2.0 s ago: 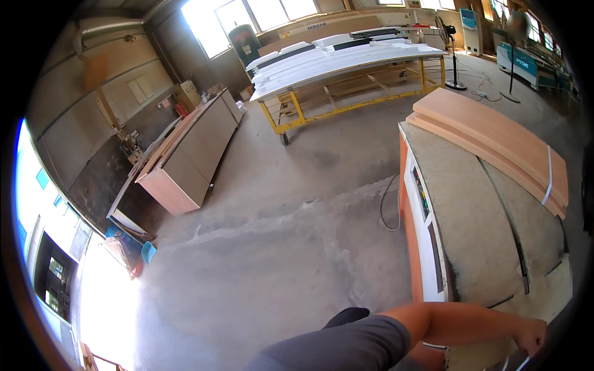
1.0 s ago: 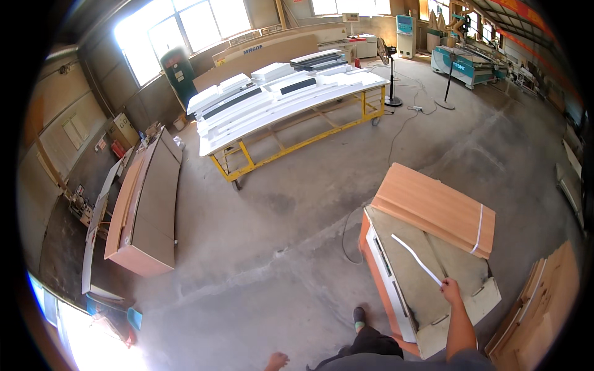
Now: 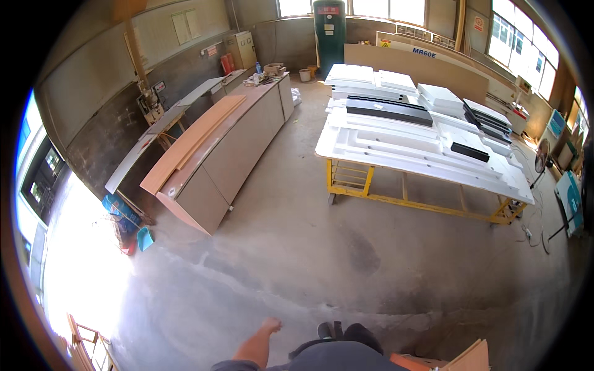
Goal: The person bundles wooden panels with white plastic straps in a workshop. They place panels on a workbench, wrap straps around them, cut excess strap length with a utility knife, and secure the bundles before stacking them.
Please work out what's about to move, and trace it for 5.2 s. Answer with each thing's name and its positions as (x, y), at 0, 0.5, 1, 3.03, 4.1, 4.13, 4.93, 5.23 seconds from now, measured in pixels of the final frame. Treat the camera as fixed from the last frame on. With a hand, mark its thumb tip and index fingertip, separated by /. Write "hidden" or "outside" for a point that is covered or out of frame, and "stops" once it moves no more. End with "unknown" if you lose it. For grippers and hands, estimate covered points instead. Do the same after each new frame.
dark utility knife blade: hidden hidden hidden (294, 136) (323, 284) (324, 289) outside outside
left hand: (281, 323)/(281, 325) (278, 250)/(279, 254) (249, 221)/(250, 225) (291, 131)/(295, 133) (313, 275)/(318, 279) (316, 279)/(320, 283) outside outside
right hand: (404, 356)/(409, 356) (379, 266)/(378, 270) (346, 205)/(345, 208) (269, 146)/(271, 150) (216, 238)/(217, 235) (218, 242)/(218, 240) outside outside

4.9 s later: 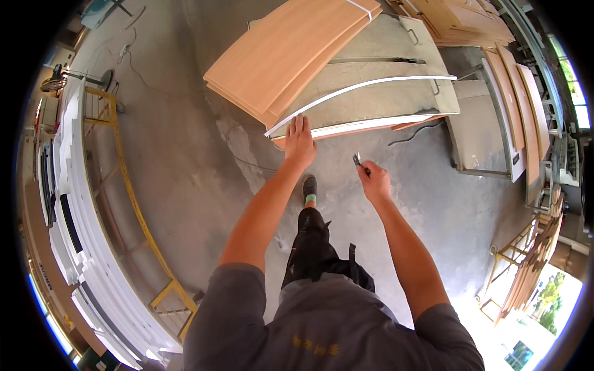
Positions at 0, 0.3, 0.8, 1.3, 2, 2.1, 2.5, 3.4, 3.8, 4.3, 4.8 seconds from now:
long white plastic strap: (357, 86) (343, 81) (340, 84) (340, 83) (343, 86) (344, 84) (356, 87) (509, 134) (547, 135) (535, 88) (532, 69)
dark utility knife blade: (358, 162) (318, 111) (317, 111) (315, 111) (315, 114) (315, 115) (352, 132) (475, 171) (517, 176) (537, 104) (524, 74)
left hand: (310, 141)/(305, 119) (309, 134)/(305, 110) (316, 133)/(309, 108) (313, 129)/(308, 109) (311, 127)/(307, 108) (312, 127)/(308, 109) (307, 126)/(307, 120) (460, 175)/(455, 171) (511, 176)/(504, 175) (523, 92)/(519, 87) (519, 72)/(519, 79)
right hand: (360, 171)/(363, 172) (322, 114)/(327, 118) (318, 114)/(325, 116) (317, 115)/(323, 117) (316, 117)/(321, 118) (317, 118)/(321, 120) (347, 137)/(354, 139) (477, 178)/(472, 181) (518, 181)/(517, 178) (536, 103)/(528, 101) (525, 73)/(521, 75)

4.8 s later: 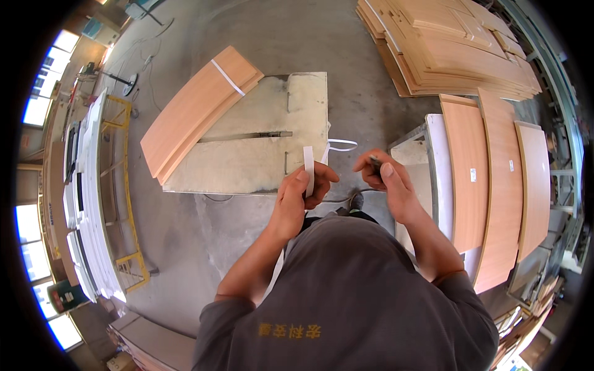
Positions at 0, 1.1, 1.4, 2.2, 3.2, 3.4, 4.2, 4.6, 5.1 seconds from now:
long white plastic strap: (309, 167) (349, 173) (342, 176) (334, 160) (333, 164) (333, 166) (331, 155) (348, 180) (322, 131)
dark utility knife blade: (375, 164) (357, 189) (350, 189) (341, 179) (364, 175) (368, 182) (397, 194) (393, 152) (384, 155)
left hand: (310, 169)/(331, 180) (331, 186)/(347, 195) (325, 187)/(334, 199) (323, 175)/(327, 188) (323, 177)/(328, 188) (320, 178)/(328, 192) (326, 168)/(331, 179) (321, 164)/(328, 158) (320, 161)/(339, 133)
right hand: (373, 164)/(361, 167) (349, 181)/(357, 185) (343, 182)/(353, 185) (337, 171)/(343, 173) (347, 175)/(350, 165) (352, 183)/(356, 173) (368, 184)/(383, 181) (375, 166)/(378, 156) (377, 209)/(366, 207)

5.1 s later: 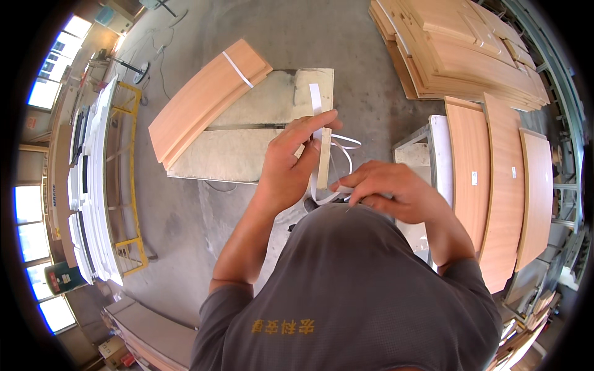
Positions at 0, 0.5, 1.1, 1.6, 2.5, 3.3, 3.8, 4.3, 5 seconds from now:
long white plastic strap: (316, 116) (350, 134) (349, 130) (345, 136) (341, 133) (344, 129) (352, 129) (288, 191) (264, 187)
dark utility knife blade: (375, 140) (364, 142) (346, 165) (320, 152) (322, 144) (323, 137) (333, 141) (379, 101) (273, 160)
short white strap offcut: hidden hidden hidden hidden hidden (366, 200) (349, 184) (335, 166) (335, 166)
left hand: (314, 144)/(332, 118) (336, 172)/(363, 127) (327, 162)/(327, 152) (340, 166)/(327, 147) (331, 161)/(318, 147) (317, 149)/(308, 146) (312, 148)/(307, 147) (262, 149)/(268, 135) (253, 182)/(261, 182)
right hand: (367, 193)/(356, 190) (367, 148)/(357, 143) (349, 170)/(345, 173) (332, 163)/(327, 155) (333, 154)/(332, 154) (331, 153)/(328, 152) (354, 143)/(347, 147) (376, 110)/(368, 108) (280, 187)/(281, 191)

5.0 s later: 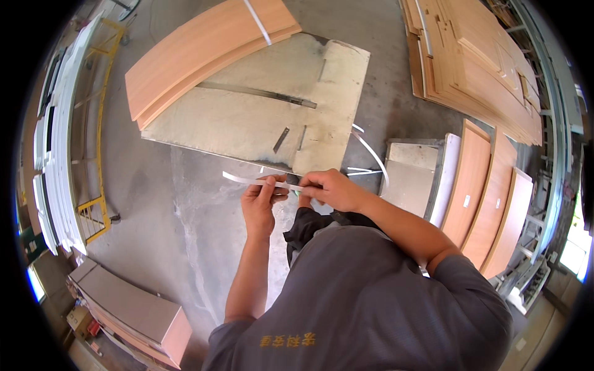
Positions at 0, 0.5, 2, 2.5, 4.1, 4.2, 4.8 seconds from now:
long white plastic strap: (283, 185) (397, 171) (371, 125) (333, 96) (343, 103) (343, 106) (345, 124)
left hand: (271, 178)/(278, 178) (310, 225)/(304, 228) (360, 115)/(365, 107) (367, 89)/(363, 85) (359, 105)/(355, 103) (358, 107)/(354, 105) (356, 111)/(352, 107)
right hand: (305, 190)/(302, 192) (387, 214)/(392, 212) (352, 143)/(352, 136) (340, 129)/(339, 128) (338, 127)/(335, 128) (340, 126)/(335, 125) (340, 123)/(336, 122)

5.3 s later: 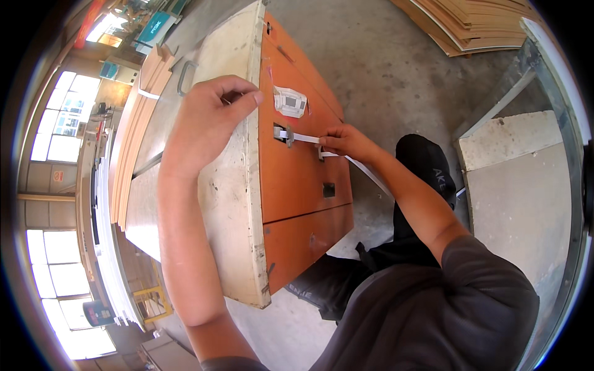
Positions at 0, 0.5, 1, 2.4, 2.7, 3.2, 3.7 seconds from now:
long white plastic strap: (308, 139) (307, 140) (302, 143) (489, 133) (488, 133) (485, 134) (483, 136)
left hand: (258, 96)/(253, 97) (249, 95)/(245, 94) (252, 97)/(248, 92) (167, 231)/(166, 226) (165, 241)/(164, 229) (166, 239)/(165, 228) (174, 235)/(167, 232)
right hand: (321, 141)/(320, 148) (318, 142)/(316, 149) (312, 145)/(312, 154) (351, 121)/(344, 117) (333, 131)/(326, 126) (329, 131)/(321, 128) (349, 101)/(340, 105)

